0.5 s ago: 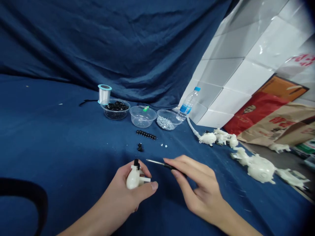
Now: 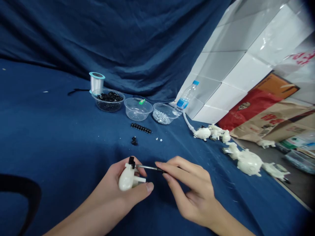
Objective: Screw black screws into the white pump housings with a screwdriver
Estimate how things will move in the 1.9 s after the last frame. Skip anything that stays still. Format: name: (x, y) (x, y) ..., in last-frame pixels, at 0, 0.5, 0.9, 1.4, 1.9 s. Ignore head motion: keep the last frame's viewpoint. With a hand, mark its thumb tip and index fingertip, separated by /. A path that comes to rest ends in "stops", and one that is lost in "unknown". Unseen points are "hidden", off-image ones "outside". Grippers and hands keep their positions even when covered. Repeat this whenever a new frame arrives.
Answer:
white pump housing with black fitting: (128, 177) (137, 189) (140, 194) (140, 196) (140, 198)
black-handled screwdriver: (158, 170) (173, 173) (170, 187) (166, 194) (165, 195)
left hand: (155, 182)/(140, 173) (159, 196)/(148, 180) (168, 203)/(171, 191) unknown
right hand: (168, 176)/(155, 165) (159, 180)/(154, 164) (152, 187)/(147, 175) (150, 189)/(149, 190) (147, 195)/(146, 197)

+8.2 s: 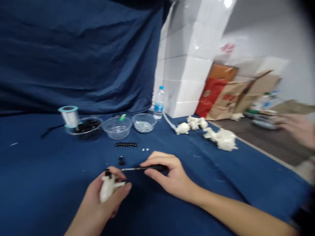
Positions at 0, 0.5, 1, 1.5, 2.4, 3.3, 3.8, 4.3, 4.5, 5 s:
white pump housing with black fitting: hidden (111, 194) (111, 196) (111, 199) (108, 205) (113, 214) (112, 209) (112, 206) (112, 204) (115, 208)
black-handled screwdriver: (149, 168) (143, 175) (142, 176) (141, 179) (143, 185) (144, 192) (140, 190) (144, 187) (140, 185) (142, 190)
right hand: (144, 170)/(138, 167) (144, 177)/(135, 175) (144, 180)/(135, 177) (144, 180)/(134, 179) (139, 190)/(135, 184) (140, 189)/(141, 199) (150, 183)/(143, 194) (141, 184)/(143, 198) (150, 184)/(140, 188) (149, 188)/(140, 198)

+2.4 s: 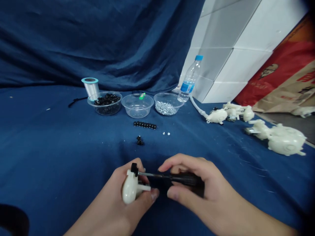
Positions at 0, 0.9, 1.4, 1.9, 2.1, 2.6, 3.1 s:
white pump housing with black fitting: (131, 187) (136, 199) (136, 193) (135, 188) (135, 186) (138, 192) (140, 198)
black-handled screwdriver: (173, 177) (174, 185) (169, 182) (174, 180) (168, 176) (170, 182) (174, 186)
left hand: (162, 185)/(145, 184) (168, 201)/(146, 196) unknown
right hand: (167, 182)/(162, 173) (170, 182)/(169, 192) (186, 180)/(170, 186) (171, 176)/(171, 191) (182, 178)/(168, 179) (180, 182)/(167, 190) (174, 183)/(180, 209)

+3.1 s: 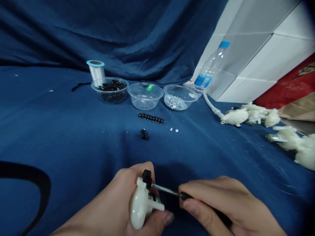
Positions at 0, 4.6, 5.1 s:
black-handled screwdriver: (185, 196) (194, 202) (199, 201)
right hand: (185, 193)/(191, 226) (199, 206)/(197, 214) (192, 202)/(187, 191)

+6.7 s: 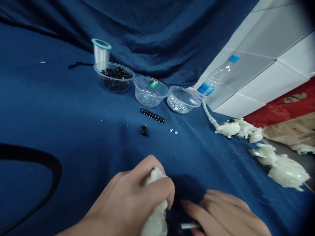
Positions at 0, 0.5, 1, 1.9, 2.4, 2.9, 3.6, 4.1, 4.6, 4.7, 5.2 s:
white pump housing with black fitting: (157, 208) (160, 187) (162, 197) (153, 196) (152, 176) (150, 156) (147, 151) (142, 168) stops
black-handled screwdriver: hidden hidden (220, 208) (244, 225) (232, 210) (256, 189) (212, 157) (205, 185) (202, 181) (201, 181) (199, 181)
left hand: (152, 208)/(165, 209) (143, 205)/(157, 209) (142, 193)/(160, 190) (138, 197)/(155, 191) unknown

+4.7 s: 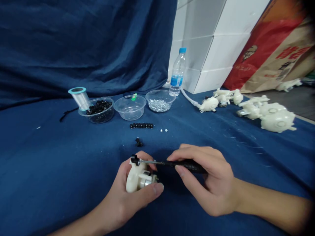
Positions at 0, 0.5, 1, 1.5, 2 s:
black-handled screwdriver: (176, 165) (175, 165) (167, 165) (167, 167) (172, 171)
left hand: (162, 181)/(153, 169) (161, 180)/(150, 167) (161, 177)/(148, 170) (143, 177)/(147, 168) (142, 178)/(148, 170)
right hand: (180, 167)/(170, 162) (179, 167)/(169, 163) (180, 165)/(167, 162) (175, 167)/(167, 164) (173, 170)/(172, 182)

